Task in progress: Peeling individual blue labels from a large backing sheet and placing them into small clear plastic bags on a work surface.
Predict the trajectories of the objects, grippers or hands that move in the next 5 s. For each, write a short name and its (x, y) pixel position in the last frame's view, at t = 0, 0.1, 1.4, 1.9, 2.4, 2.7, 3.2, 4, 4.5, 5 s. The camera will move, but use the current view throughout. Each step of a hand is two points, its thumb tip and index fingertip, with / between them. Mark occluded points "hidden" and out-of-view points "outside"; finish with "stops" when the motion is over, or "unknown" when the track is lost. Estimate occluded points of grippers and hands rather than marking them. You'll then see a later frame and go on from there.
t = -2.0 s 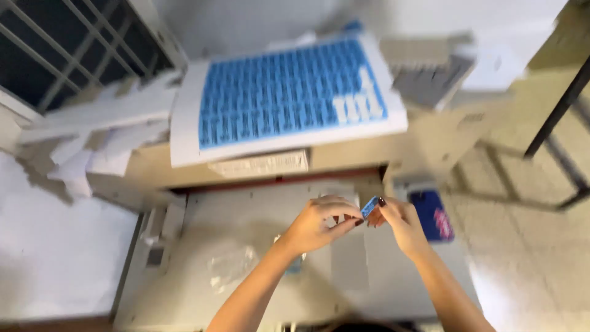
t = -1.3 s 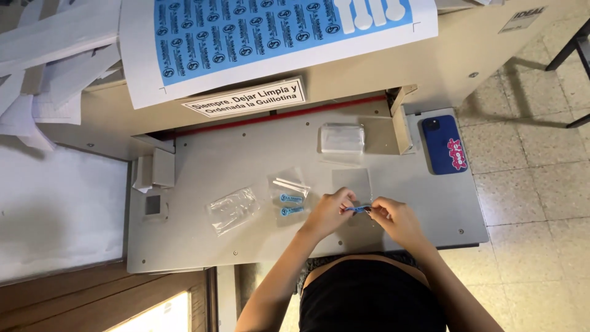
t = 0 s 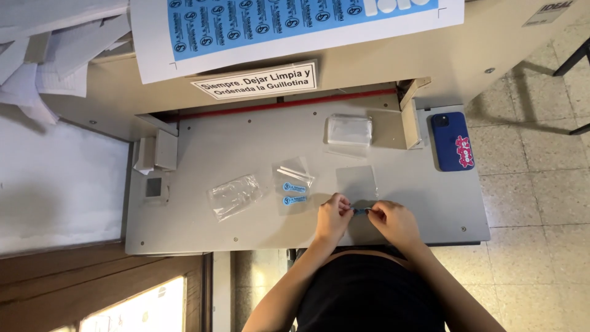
blue label: (360, 211) (361, 211) (360, 210) (361, 209) (364, 212) (337, 206) (296, 196) (292, 205) stops
small clear plastic bag: (357, 191) (357, 191) (357, 191) (357, 191) (360, 192) (360, 204) (286, 184) (292, 192) stops
small clear plastic bag: hidden hidden hidden hidden hidden (359, 154) (345, 159) (358, 181) (366, 213) (366, 213)
left hand: (351, 210)/(346, 204) (350, 210)/(345, 201) (351, 210)/(348, 203) (353, 212)/(343, 204) (363, 227)/(360, 197) (354, 207)/(355, 206) (291, 204)/(296, 194) (363, 228)/(371, 208) (344, 133)/(356, 113) (355, 24)/(357, 4)
right hand: (369, 214)/(374, 214) (369, 214)/(374, 214) (368, 214)/(374, 213) (372, 212)/(386, 218) (388, 195)/(390, 195) (374, 165)/(379, 158) (360, 166)/(359, 161) (391, 213)/(377, 201) (433, 122)/(423, 113) (397, 36)/(377, 3)

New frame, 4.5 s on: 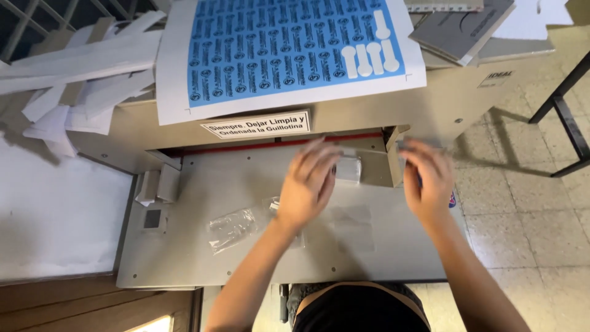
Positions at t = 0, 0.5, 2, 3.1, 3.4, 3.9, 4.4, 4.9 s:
left hand: (332, 169)/(342, 152) (340, 82)/(341, 67) (338, 80)/(340, 75) (327, 90)/(331, 67) (323, 74)/(328, 68) (325, 73)/(327, 68) (322, 73)/(327, 70) (340, 92)/(334, 68)
right hand: (408, 161)/(399, 153) (373, 92)/(356, 68) (355, 69)/(358, 72) (347, 92)/(346, 70) (355, 75)/(349, 71) (357, 67)/(358, 70) (352, 61)/(364, 72) (352, 95)/(348, 75)

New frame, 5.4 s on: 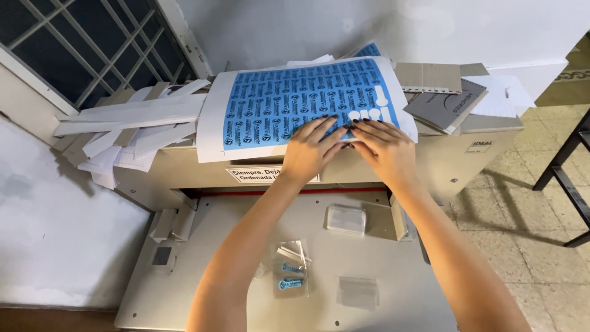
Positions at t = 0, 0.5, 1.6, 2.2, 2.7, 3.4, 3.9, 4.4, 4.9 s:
blue label: hidden (348, 137) (349, 159) (394, 237) (384, 296) (384, 299) (384, 277) (362, 292) (358, 291)
small clear plastic bag: (358, 292) (358, 292) (358, 292) (359, 295) (367, 289) (370, 291) (356, 282) (350, 280) (350, 280)
left hand: (343, 141)/(346, 127) (344, 137)/(347, 135) (339, 157)/(341, 154) (350, 295)/(352, 281) (355, 296)/(357, 283) (359, 299)/(362, 284) (360, 306)/(360, 271) (354, 294)/(354, 298) (348, 285)/(347, 292)
right hand: (353, 141)/(353, 129) (355, 138)/(354, 132) (367, 165)/(359, 168) (386, 259)/(394, 241) (392, 312)/(384, 293) (392, 313)/(382, 300) (388, 297)/(389, 282) (369, 298)/(371, 292) (370, 292)/(369, 294)

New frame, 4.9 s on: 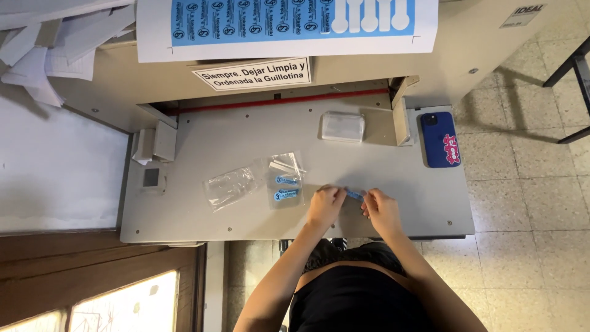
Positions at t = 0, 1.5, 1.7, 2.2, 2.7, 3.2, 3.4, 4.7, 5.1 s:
blue label: (354, 195) (347, 199) (346, 201) (348, 204) (348, 203) (348, 203) (347, 204) (345, 181) (345, 159)
small clear plastic bag: (348, 184) (348, 184) (348, 184) (348, 184) (348, 184) (348, 184) (348, 184) (346, 172) (340, 152)
left hand: (343, 190)/(342, 197) (342, 214)/(330, 176) (341, 215)/(331, 175) (342, 213)/(332, 175) (337, 202)/(332, 174) (338, 203)/(332, 174) (338, 202)/(332, 174) (343, 193)/(344, 194) (335, 180)/(331, 164)
right hand: (366, 195)/(364, 197) (360, 197)/(358, 199) (359, 199)/(358, 201) (359, 201)/(358, 204) (359, 201)/(358, 203) (357, 201)/(358, 204) (355, 202)/(360, 203) (381, 186)/(387, 188) (360, 137)/(372, 124)

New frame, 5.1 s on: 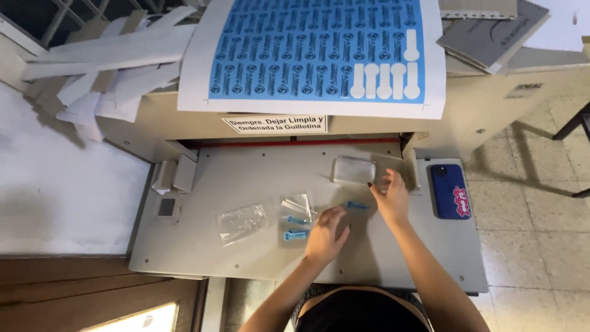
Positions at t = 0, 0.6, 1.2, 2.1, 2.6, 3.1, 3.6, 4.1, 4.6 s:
blue label: (357, 206) (297, 220) (286, 241) stops
small clear plastic bag: (352, 199) (284, 208) (291, 229) stops
stack of clear plastic bags: (354, 171) (352, 167) (355, 171) (356, 170) (357, 170) (354, 208) stops
left hand: (347, 227)/(343, 211) (271, 216)/(260, 192) (341, 184)/(334, 177) (350, 185)/(351, 177) (349, 199)/(354, 191) (346, 203)/(348, 203) (348, 228)/(350, 226) (350, 264)/(356, 250) (348, 203)/(352, 191)
right hand: (372, 186)/(384, 175) (357, 185)/(358, 160) (378, 187)/(384, 174) (369, 193)/(370, 171) (376, 204)/(381, 180) (375, 204)/(371, 201) (379, 234)/(373, 226) (380, 266)/(374, 251) (410, 206)/(411, 192)

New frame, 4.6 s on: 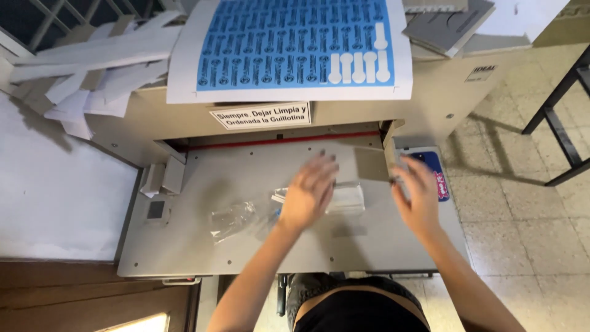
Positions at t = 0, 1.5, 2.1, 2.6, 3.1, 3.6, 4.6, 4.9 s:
blue label: (324, 69) (375, 216) (390, 238) (375, 194) (377, 194) (380, 192) (375, 191) (381, 192)
left hand: (334, 182)/(336, 170) (340, 225)/(338, 198) (329, 227)/(341, 221) (332, 228)/(336, 220) (326, 224)/(328, 215) (326, 223)/(330, 215) (334, 216)/(327, 210) (335, 216)/(333, 212)
right hand: (391, 182)/(391, 169) (378, 226)/(380, 217) (389, 249)/(393, 238) (373, 213)/(376, 194) (373, 211)/(375, 193) (376, 209)/(380, 190) (363, 205)/(376, 186) (380, 202)/(384, 188)

